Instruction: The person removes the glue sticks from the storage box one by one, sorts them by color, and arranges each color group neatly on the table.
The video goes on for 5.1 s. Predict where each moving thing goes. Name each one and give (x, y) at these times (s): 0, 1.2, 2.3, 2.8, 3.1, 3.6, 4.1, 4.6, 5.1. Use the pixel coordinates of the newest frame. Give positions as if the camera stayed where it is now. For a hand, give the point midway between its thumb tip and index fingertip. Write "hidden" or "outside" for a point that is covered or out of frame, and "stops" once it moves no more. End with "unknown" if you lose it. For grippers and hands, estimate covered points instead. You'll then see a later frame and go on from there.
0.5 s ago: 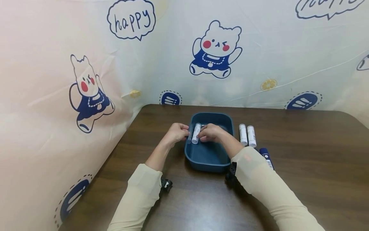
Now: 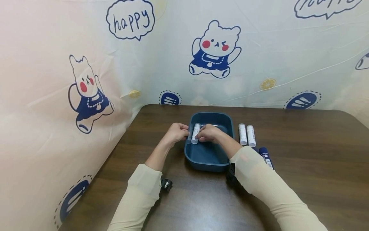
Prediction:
white glue stick: (195, 133) (195, 133) (195, 132) (195, 126) (196, 123) (198, 119) (206, 117) (220, 115) (237, 115)
right hand: (191, 135) (189, 138) (189, 135) (191, 128) (191, 125) (194, 121) (203, 119) (216, 117) (234, 118)

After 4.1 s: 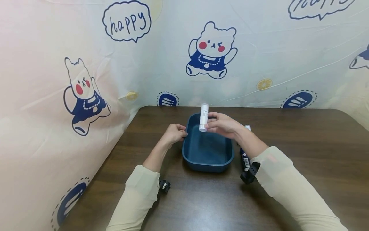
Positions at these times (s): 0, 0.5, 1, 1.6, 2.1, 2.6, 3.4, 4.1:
white glue stick: (204, 117) (217, 115) (234, 115) (254, 121) (261, 127) (259, 131) (257, 135) hidden
right hand: (200, 120) (213, 118) (231, 118) (250, 124) (258, 130) (256, 134) (254, 138) unknown

